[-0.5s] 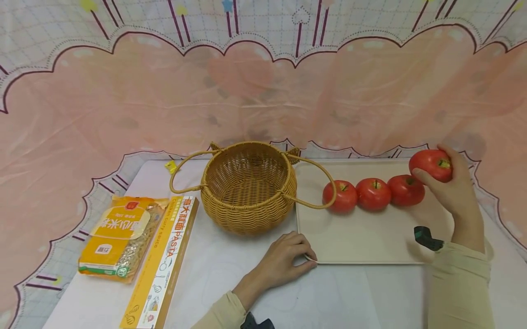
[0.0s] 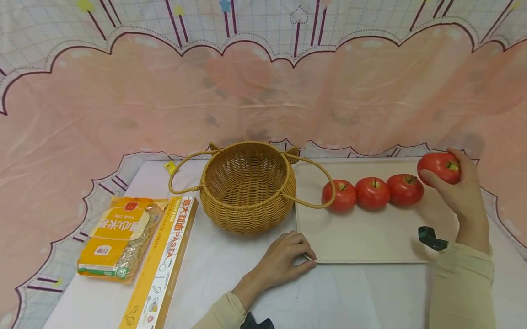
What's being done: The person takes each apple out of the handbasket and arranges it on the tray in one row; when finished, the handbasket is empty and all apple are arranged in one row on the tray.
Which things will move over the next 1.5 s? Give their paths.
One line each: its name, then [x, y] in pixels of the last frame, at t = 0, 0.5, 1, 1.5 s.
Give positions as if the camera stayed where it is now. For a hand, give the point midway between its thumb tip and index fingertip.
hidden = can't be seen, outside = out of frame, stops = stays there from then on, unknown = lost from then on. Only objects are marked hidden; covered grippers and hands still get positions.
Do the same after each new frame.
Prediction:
red apple: [439, 169] [441, 177] [441, 182] hidden
right hand: [430, 159] [433, 165] [437, 173] unknown

